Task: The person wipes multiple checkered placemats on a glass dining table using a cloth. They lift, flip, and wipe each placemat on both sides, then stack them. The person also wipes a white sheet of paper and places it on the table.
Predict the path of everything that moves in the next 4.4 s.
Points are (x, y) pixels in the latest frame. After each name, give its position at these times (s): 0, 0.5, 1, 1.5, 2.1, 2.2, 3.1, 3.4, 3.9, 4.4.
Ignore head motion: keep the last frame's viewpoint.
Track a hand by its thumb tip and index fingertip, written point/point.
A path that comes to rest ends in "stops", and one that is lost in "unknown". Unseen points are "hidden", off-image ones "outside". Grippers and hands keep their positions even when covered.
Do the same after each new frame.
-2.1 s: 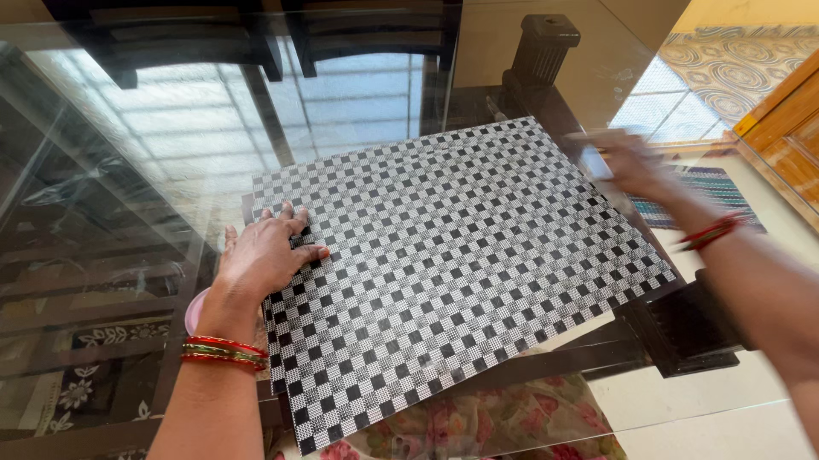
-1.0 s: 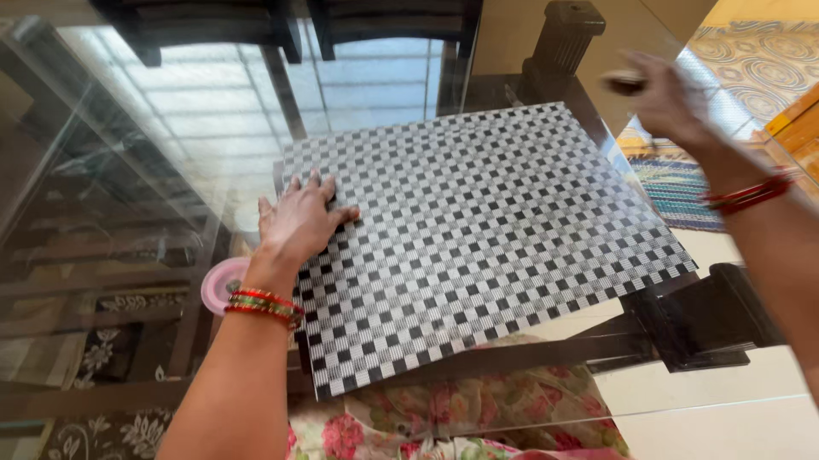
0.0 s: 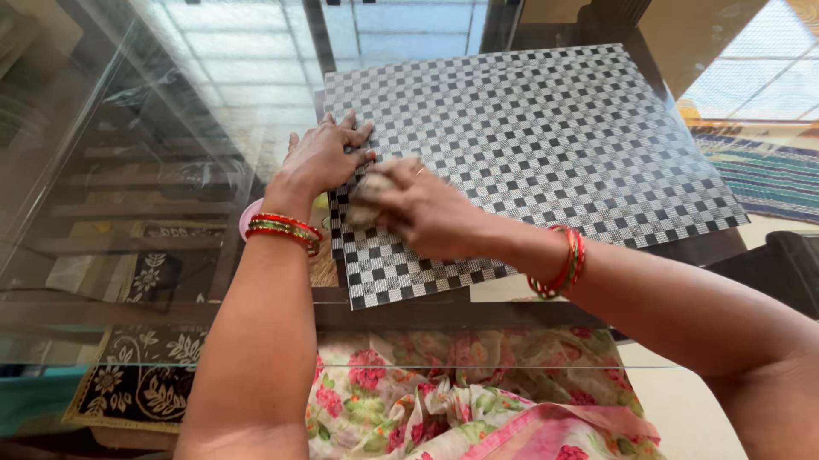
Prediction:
beige wiping cloth: (371, 201) (533, 127) (491, 149) (447, 182) (502, 137) (423, 191) (478, 195) (515, 137) (500, 294) outside
stack of black-and-white checkered placemats: (514, 164) (514, 164) (514, 164) (514, 164) (514, 164) (514, 164) (514, 164) (513, 146) (539, 138) (537, 144)
left hand: (377, 153)/(374, 130) (375, 149)/(373, 130) (397, 174)/(366, 130) (396, 168)/(365, 127) (398, 167)/(364, 125) (397, 165)/(365, 123) (395, 162)/(365, 123) (405, 197)/(355, 193) (434, 267)/(389, 188) (417, 238)/(388, 205)
right hand: (384, 220)/(358, 200) (544, 146)/(522, 158) (499, 167)/(482, 133) (434, 202)/(413, 167) (513, 151)/(492, 128) (432, 212)/(411, 190) (509, 219)/(459, 194) (524, 148)/(497, 122) (545, 341)/(477, 303) outside

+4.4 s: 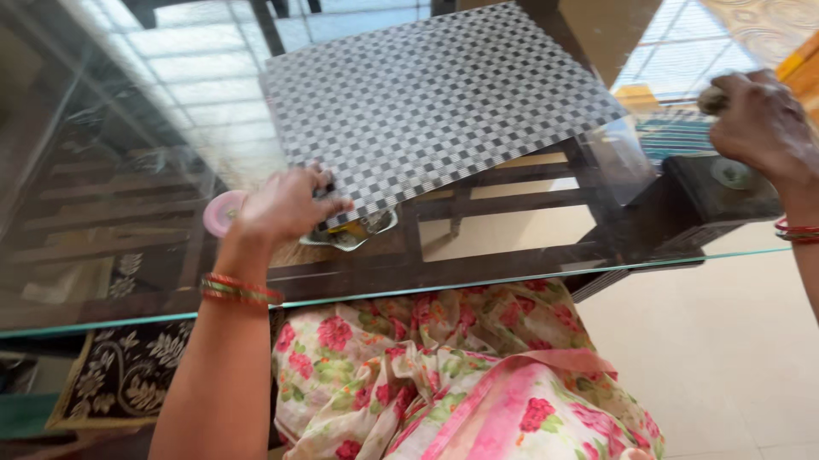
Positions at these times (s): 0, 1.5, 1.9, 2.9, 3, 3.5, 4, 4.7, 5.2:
beige wiping cloth: (714, 98) (707, 161) (512, 166) (728, 185) (685, 183) (446, 177) (366, 232) (209, 236) (323, 206)
stack of black-and-white checkered placemats: (433, 109) (421, 111) (433, 105) (415, 113) (427, 112) stops
left hand: (347, 208)/(323, 182) (437, 215)/(435, 172) (412, 219)/(411, 171) (486, 271)/(475, 184) (473, 267)/(460, 183) (350, 215)/(343, 175) (352, 238)/(330, 219) (172, 231)/(165, 229) (307, 223)/(310, 185)
right hand: (724, 119)/(710, 83) (736, 169)/(692, 167) (546, 173)/(509, 159) (731, 197)/(711, 202) (759, 167)/(743, 169) (474, 189)/(436, 176) (348, 209)/(327, 177) (368, 188)/(354, 182) (338, 229)/(313, 183)

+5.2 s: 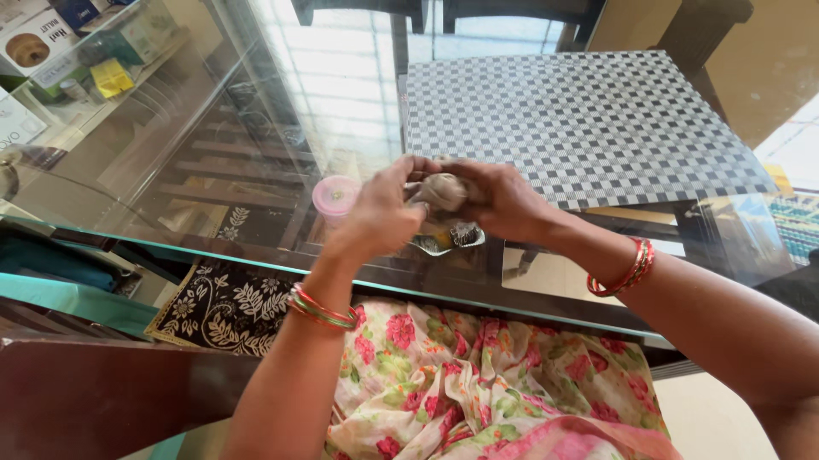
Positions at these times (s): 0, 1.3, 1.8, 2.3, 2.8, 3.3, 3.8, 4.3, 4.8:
beige wiping cloth: (442, 194) (486, 150) (421, 233) (311, 210) (489, 102) (241, 241) (586, 105) (478, 204) outside
stack of black-and-white checkered placemats: (569, 125) (559, 123) (518, 79) (463, 61) (406, 42) (526, 23) (439, 35) (423, 14) (484, 92)
left hand: (424, 206)/(434, 172) (439, 123)/(426, 124) (404, 74)/(405, 70) unknown
right hand: (450, 218)/(437, 171) (492, 168)/(493, 140) (445, 243)/(423, 240) (308, 248)/(276, 238) (470, 101)/(468, 108) (299, 264)/(283, 255) (625, 118)/(618, 110) (518, 224)/(498, 219) (810, 143)/(803, 138)

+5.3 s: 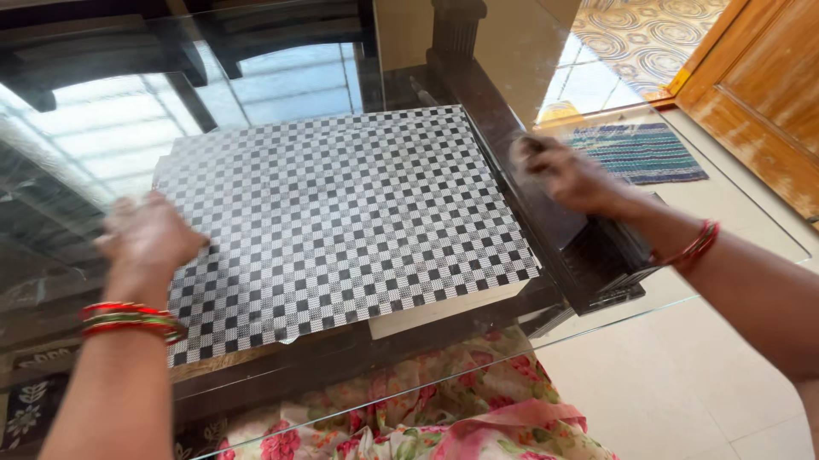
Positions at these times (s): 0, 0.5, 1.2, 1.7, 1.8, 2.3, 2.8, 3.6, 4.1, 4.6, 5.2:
beige wiping cloth: (526, 156) (528, 115) (360, 172) (531, 58) (474, 53) (393, 134) (350, 162) (429, 86) (363, 157) (315, 117) (316, 155)
left hand: (215, 238)/(160, 205) (372, 230)/(321, 179) (358, 235)/(310, 210) (359, 239)/(307, 214) (358, 239)/(309, 224) (360, 237)/(306, 204) (353, 229)/(308, 204) (323, 209)/(296, 189) (337, 193)/(287, 147) (146, 190)/(150, 175) (256, 194)/(256, 197)
right hand: (539, 171)/(530, 169) (544, 131)/(532, 126) (345, 177)/(336, 145) (532, 77)/(525, 60) (492, 78)/(475, 64) (388, 137)/(384, 151) (378, 137)/(369, 131) (459, 7)/(461, 15) (359, 85)/(346, 88) (450, 27)/(453, 39) (370, 171)/(368, 156)

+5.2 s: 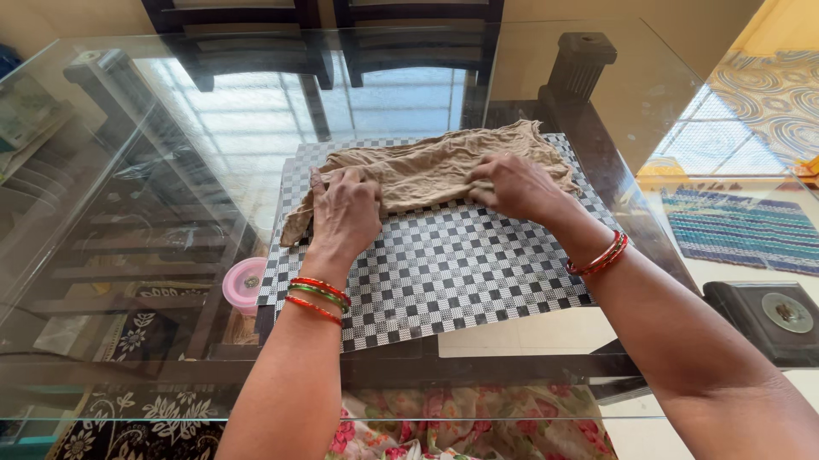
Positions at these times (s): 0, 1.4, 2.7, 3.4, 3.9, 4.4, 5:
beige wiping cloth: (433, 172) (438, 216) (468, 253) (432, 227) (428, 179) (447, 203) (462, 166)
stack of black-and-white checkered placemats: (450, 230) (450, 230) (450, 230) (450, 230) (450, 230) (450, 230) (465, 201)
left hand: (374, 197)/(373, 199) (338, 206)/(313, 180) (405, 256)/(388, 232) (418, 231)/(401, 221) (388, 189)/(398, 196) (361, 204)/(359, 185) (328, 219)/(313, 193)
right hand: (477, 196)/(477, 182) (514, 189)/(510, 170) (541, 194)/(553, 174) (458, 180)/(462, 157) (450, 191)/(451, 173) (433, 200)/(431, 142) (457, 193)/(450, 167)

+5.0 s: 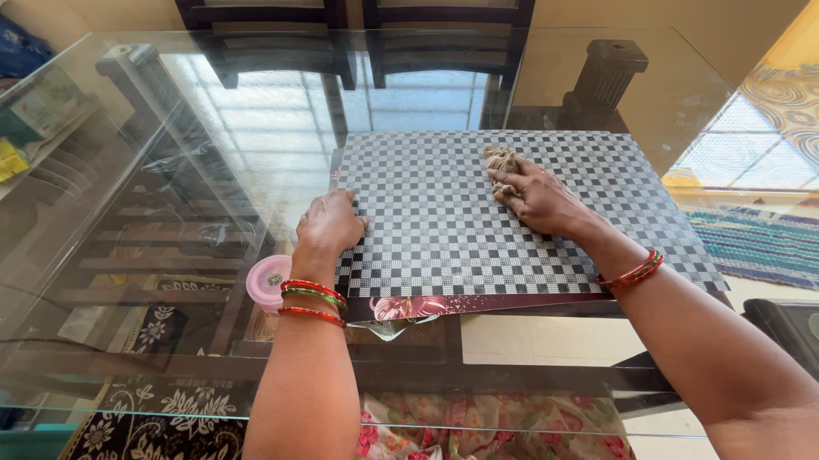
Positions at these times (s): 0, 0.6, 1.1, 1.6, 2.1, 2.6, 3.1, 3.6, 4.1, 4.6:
beige wiping cloth: (503, 171) (402, 202) (369, 169) (413, 169) (412, 170) (388, 161) (360, 167) (521, 148) (461, 167) (420, 152)
left hand: (365, 220)/(350, 193) (376, 232)/(356, 198) (375, 234)/(357, 201) (377, 233)/(357, 200) (377, 235)/(356, 202) (378, 233)/(358, 200) (376, 232)/(360, 195) (379, 232)/(360, 197) stops
right hand: (497, 198)/(489, 172) (404, 238)/(390, 210) (360, 182)/(361, 155) (409, 139)/(409, 147) (410, 173)/(413, 154) (393, 168)/(376, 151) (353, 174)/(351, 156) (518, 150)/(518, 139) (452, 162)/(465, 153) (407, 155)/(414, 158)

